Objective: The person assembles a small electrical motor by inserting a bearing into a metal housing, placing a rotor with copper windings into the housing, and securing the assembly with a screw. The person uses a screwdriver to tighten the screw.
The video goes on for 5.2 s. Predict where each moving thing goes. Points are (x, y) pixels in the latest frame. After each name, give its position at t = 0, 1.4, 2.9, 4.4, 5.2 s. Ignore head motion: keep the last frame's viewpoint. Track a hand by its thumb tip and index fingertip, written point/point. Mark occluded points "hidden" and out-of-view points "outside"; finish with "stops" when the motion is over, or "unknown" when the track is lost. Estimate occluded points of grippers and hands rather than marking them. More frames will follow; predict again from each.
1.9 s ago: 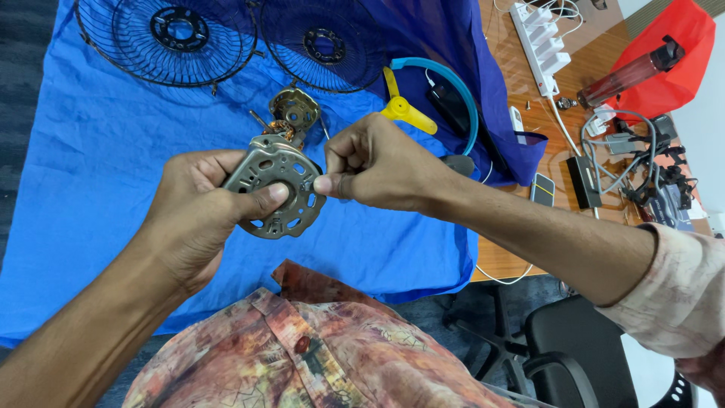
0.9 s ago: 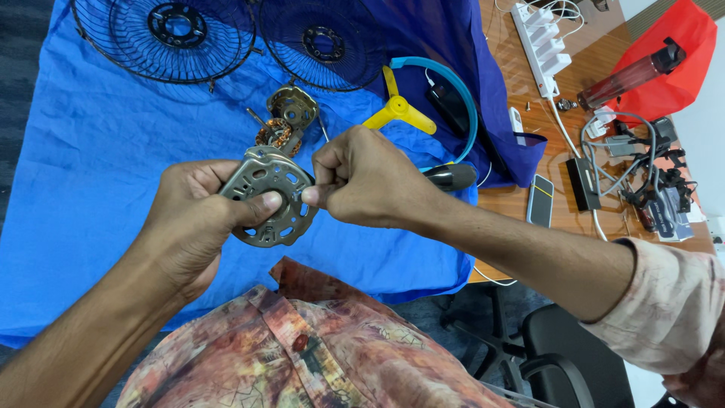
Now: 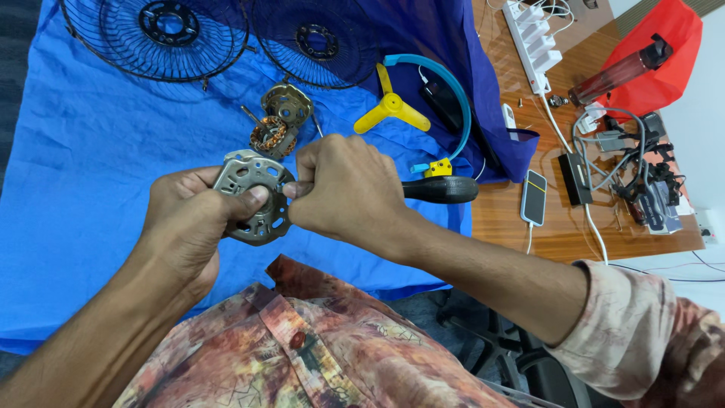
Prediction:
perforated silver metal motor housing: (256, 198) (272, 210) (264, 192) (260, 187) (257, 188)
black-handled flathead screwdriver: (417, 189) (430, 178) (344, 196) (351, 195) (355, 198)
left hand: (264, 195)/(269, 181) (265, 199)/(273, 193) (262, 182)/(269, 177) (259, 175)/(265, 168) (255, 176)/(257, 167)
right hand: (296, 194)/(321, 198) (301, 193)/(328, 200) (283, 179)/(308, 189) (284, 167)/(305, 183) (277, 172)/(302, 185)

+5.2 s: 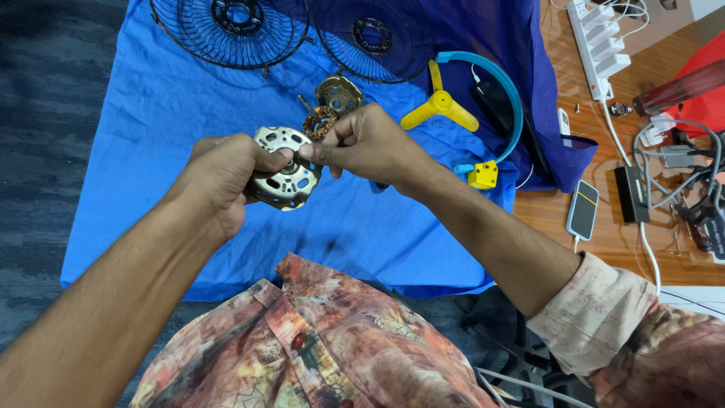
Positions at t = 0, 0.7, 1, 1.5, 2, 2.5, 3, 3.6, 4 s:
perforated silver metal motor housing: (285, 168) (284, 168) (285, 165) (284, 166) (284, 166) (282, 179) (282, 174) (272, 179) (265, 188)
black-handled flathead screwdriver: (379, 185) (377, 181) (377, 181) (375, 182) (376, 183) (433, 175) (428, 179) (421, 184) (403, 192)
left hand: (284, 156)/(286, 148) (287, 157)/(287, 150) (287, 155)/(289, 150) (289, 156)/(291, 149) (286, 157)/(289, 150) (281, 167)/(283, 164) (283, 163)/(282, 158) (276, 167)/(277, 159) (268, 182)/(270, 169)
right hand: (305, 153)/(329, 169) (304, 151)/(328, 168) (306, 145)/(334, 163) (306, 153)/(331, 168) (304, 153)/(329, 167) (300, 166)/(323, 179) (306, 158)/(325, 173) (292, 167)/(315, 181) (286, 178)/(312, 191)

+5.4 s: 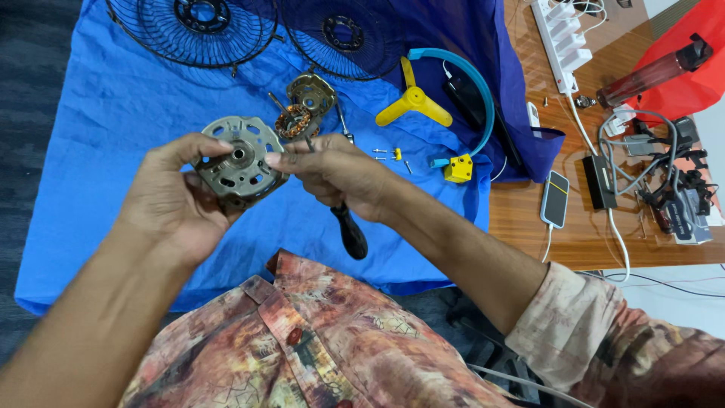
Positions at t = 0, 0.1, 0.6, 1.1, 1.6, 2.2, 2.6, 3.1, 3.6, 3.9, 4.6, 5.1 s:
perforated silver metal motor housing: (241, 161) (239, 161) (249, 167) (241, 151) (250, 157) (242, 165) (251, 158) (252, 160) (259, 161) (256, 160) stops
black-handled flathead screwdriver: (343, 215) (345, 206) (348, 192) (358, 191) (342, 191) (326, 193) (316, 189) (368, 206) (346, 180) stops
left hand: (222, 147)/(235, 134) (223, 147)/(237, 136) (242, 159)/(249, 147) (244, 137)/(251, 130) (248, 139)/(252, 131) (240, 151)/(248, 140) (243, 141)/(255, 134) (240, 141)/(251, 133) (253, 139)/(265, 128) (256, 137)/(264, 125) (270, 125)/(271, 121) (270, 121)/(271, 116)
right hand: (272, 157)/(291, 168) (272, 160)/(286, 169) (308, 100)/(298, 130) (282, 143)/(279, 134) (313, 121)/(292, 139) (321, 133)/(317, 161) (320, 136)/(301, 157) (317, 122)/(311, 142) (306, 140)/(315, 157) (300, 142)/(321, 165) (297, 147)/(313, 170) (293, 145)/(310, 170)

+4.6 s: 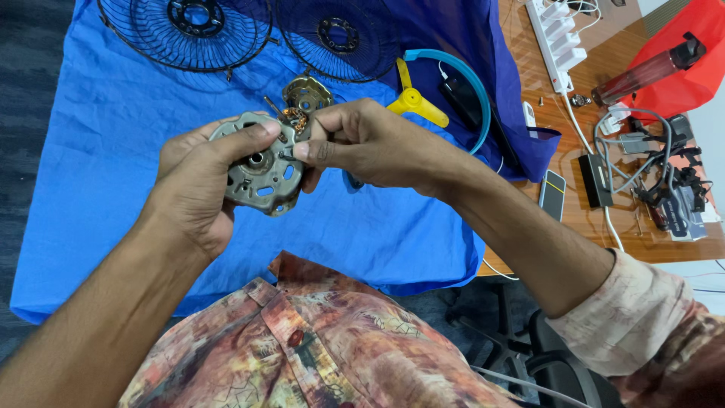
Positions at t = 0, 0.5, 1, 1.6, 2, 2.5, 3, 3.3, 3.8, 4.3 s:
perforated silver metal motor housing: (258, 162) (256, 159) (256, 156) (257, 158) (238, 152) (244, 157) (240, 157) (244, 150) (264, 168) (261, 164)
black-handled flathead screwdriver: (352, 181) (351, 183) (350, 180) (348, 184) (426, 223) (400, 228) (376, 232) (360, 209) (360, 213) (359, 204)
left hand: (271, 129)/(271, 126) (271, 125)/(271, 120) (272, 123)/(272, 117) (273, 125)/(271, 117) (249, 122)/(240, 113) (261, 127)/(251, 119) (240, 124)/(241, 122) (240, 138)/(243, 133) (254, 145)/(259, 142) (266, 149)/(268, 142)
right hand: (297, 151)/(313, 173) (294, 149)/(310, 174) (294, 145)/(309, 170) (290, 153)/(314, 173) (295, 143)/(311, 175) (280, 149)/(299, 173) (298, 135)/(306, 165) (311, 117)/(314, 147) (307, 130)/(310, 157) (309, 113)/(308, 142)

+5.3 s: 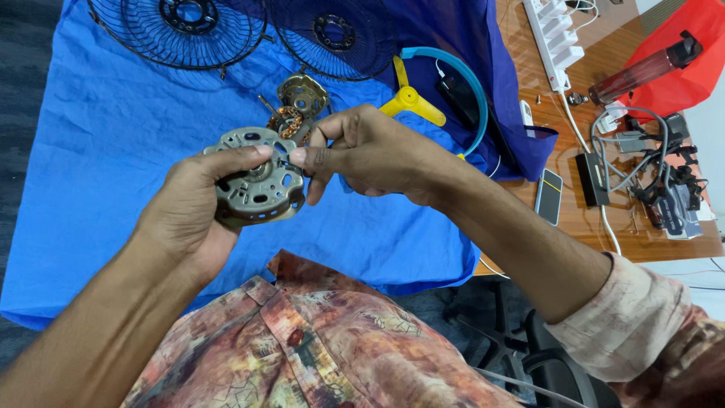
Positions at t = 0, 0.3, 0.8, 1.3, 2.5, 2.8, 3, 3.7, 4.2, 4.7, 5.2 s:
perforated silver metal motor housing: (257, 176) (256, 168) (257, 158) (247, 158) (244, 169) (244, 167) (245, 171) (235, 167) (245, 164) (241, 161) (225, 186)
left hand: (261, 151)/(273, 146) (261, 146)/(271, 137) (263, 134)/(278, 127) (256, 134)/(267, 128) (250, 147)/(266, 142) (251, 143)/(265, 139) (254, 147)/(267, 143) (238, 142)/(248, 137) (250, 125)/(256, 130) (250, 126)/(254, 128) (238, 158)/(231, 155)
right hand: (293, 158)/(314, 179) (298, 153)/(322, 174) (301, 149)/(331, 168) (286, 150)/(316, 171) (272, 160)/(306, 180) (272, 160)/(306, 179) (270, 163)/(303, 183) (272, 157)/(295, 178) (274, 151)/(289, 175) (270, 154)/(300, 182) (253, 181)/(287, 199)

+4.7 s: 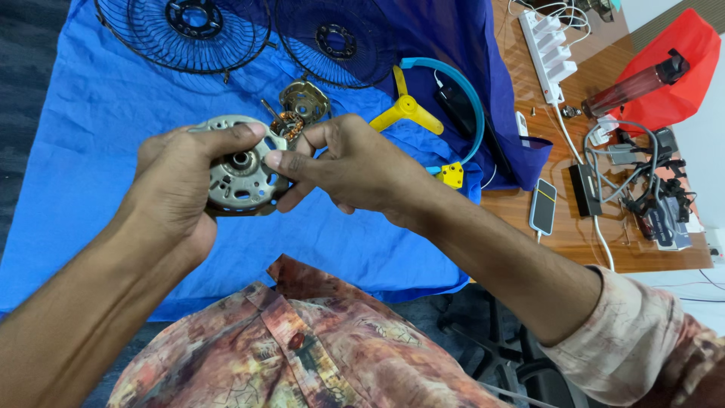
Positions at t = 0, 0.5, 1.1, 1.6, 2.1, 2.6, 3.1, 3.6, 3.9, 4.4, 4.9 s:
perforated silver metal motor housing: (240, 164) (223, 188) (230, 211) (248, 188) (258, 183) (235, 159) (270, 146) (226, 178) (236, 172) (243, 181) (245, 175)
black-handled flathead screwdriver: hidden hidden (395, 209) (373, 224) (346, 201) (385, 234) (385, 236) (354, 212) stops
left hand: (250, 130)/(254, 131) (237, 161)/(231, 158) (243, 185)/(243, 183) (234, 137)/(253, 151) (239, 163)/(257, 158) (263, 188)/(249, 196) (273, 191)/(275, 178) (239, 200)/(231, 192) (246, 196)/(240, 191) (252, 207)/(245, 199) (240, 206)/(243, 183)
right hand: (270, 158)/(299, 186) (252, 184)/(285, 202) (262, 209)/(284, 222) (307, 180)/(315, 194) (320, 199)/(325, 207) (318, 200)/(328, 203) (320, 205)/(323, 204) (338, 206)/(339, 178) (341, 201)/(343, 173) (321, 161)/(333, 139) (289, 106)/(294, 117)

